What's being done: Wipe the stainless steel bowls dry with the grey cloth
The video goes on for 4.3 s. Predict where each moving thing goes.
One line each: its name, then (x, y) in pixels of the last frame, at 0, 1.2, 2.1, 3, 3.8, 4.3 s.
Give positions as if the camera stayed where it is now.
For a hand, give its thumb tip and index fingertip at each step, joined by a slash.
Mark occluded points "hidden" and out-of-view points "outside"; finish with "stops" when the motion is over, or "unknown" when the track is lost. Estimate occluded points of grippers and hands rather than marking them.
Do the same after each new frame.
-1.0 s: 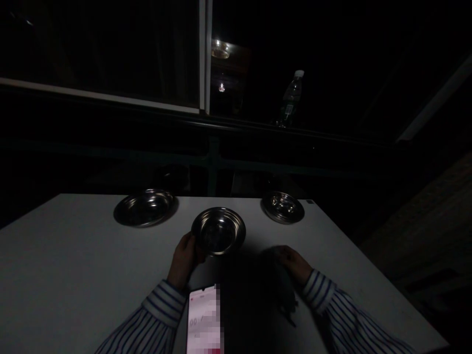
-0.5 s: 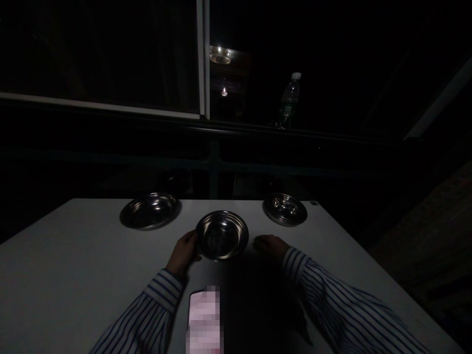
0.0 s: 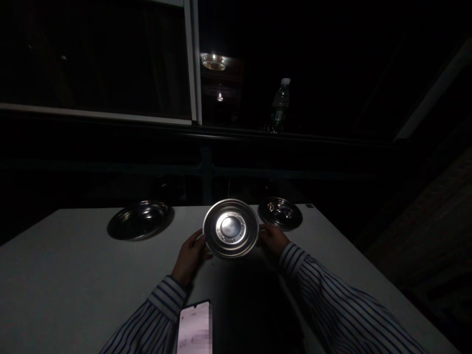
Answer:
stainless steel bowl: (231, 228) (238, 228) (239, 237) (239, 237) (239, 237) hidden
stainless steel bowl: (280, 213) hidden (279, 213) (282, 203) (243, 215) (242, 223)
left hand: (209, 237)/(207, 229) (224, 209)/(225, 210) unknown

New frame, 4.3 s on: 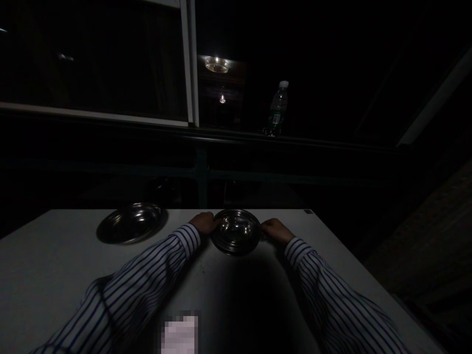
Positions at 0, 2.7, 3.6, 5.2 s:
stainless steel bowl: (236, 229) (276, 222) stops
grey cloth: (273, 292) (273, 292) (254, 292) hidden
right hand: (254, 225)/(256, 232) (291, 255)/(288, 242) (256, 271)/(252, 263) (193, 288)/(187, 283)

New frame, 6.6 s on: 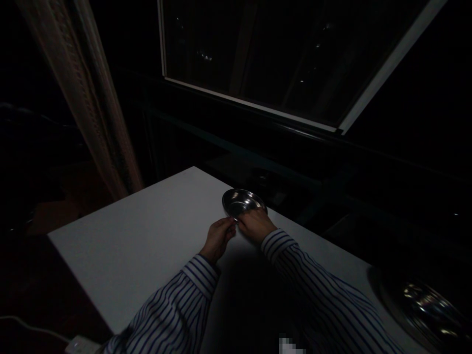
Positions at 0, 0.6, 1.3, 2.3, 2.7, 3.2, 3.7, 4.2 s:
stainless steel bowl: (244, 204) (242, 204) (244, 205) (316, 241) (361, 294) (372, 303) (438, 316) (438, 316)
left hand: (235, 220)/(234, 221) (228, 218)/(229, 219) (229, 204)/(227, 199) (274, 231)/(268, 220) (300, 263)/(291, 247) (301, 270)/(291, 254) (316, 328)/(302, 335) (341, 320)/(337, 317)
right hand: (239, 221)/(240, 223) (238, 218)/(239, 219) (252, 210)/(249, 208) (338, 240)/(326, 239) (368, 296)/(360, 306) (365, 303)/(352, 305) outside/(404, 343) outside/(399, 335)

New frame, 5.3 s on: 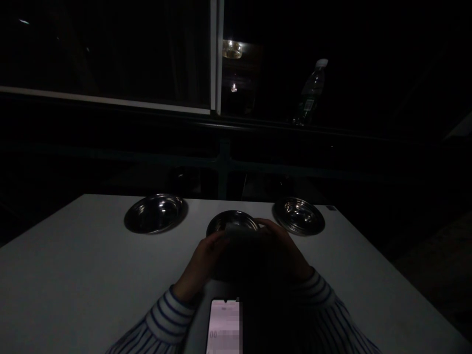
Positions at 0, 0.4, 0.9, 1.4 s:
grey cloth: (240, 254) (237, 255) (236, 238) (244, 238)
left hand: (233, 239)/(237, 234) (232, 249)/(236, 245) (231, 231)/(235, 233) (221, 227)/(228, 232)
right hand: (255, 239)/(250, 224) (245, 235)/(241, 236) (239, 233)/(232, 222) (255, 229)/(246, 219)

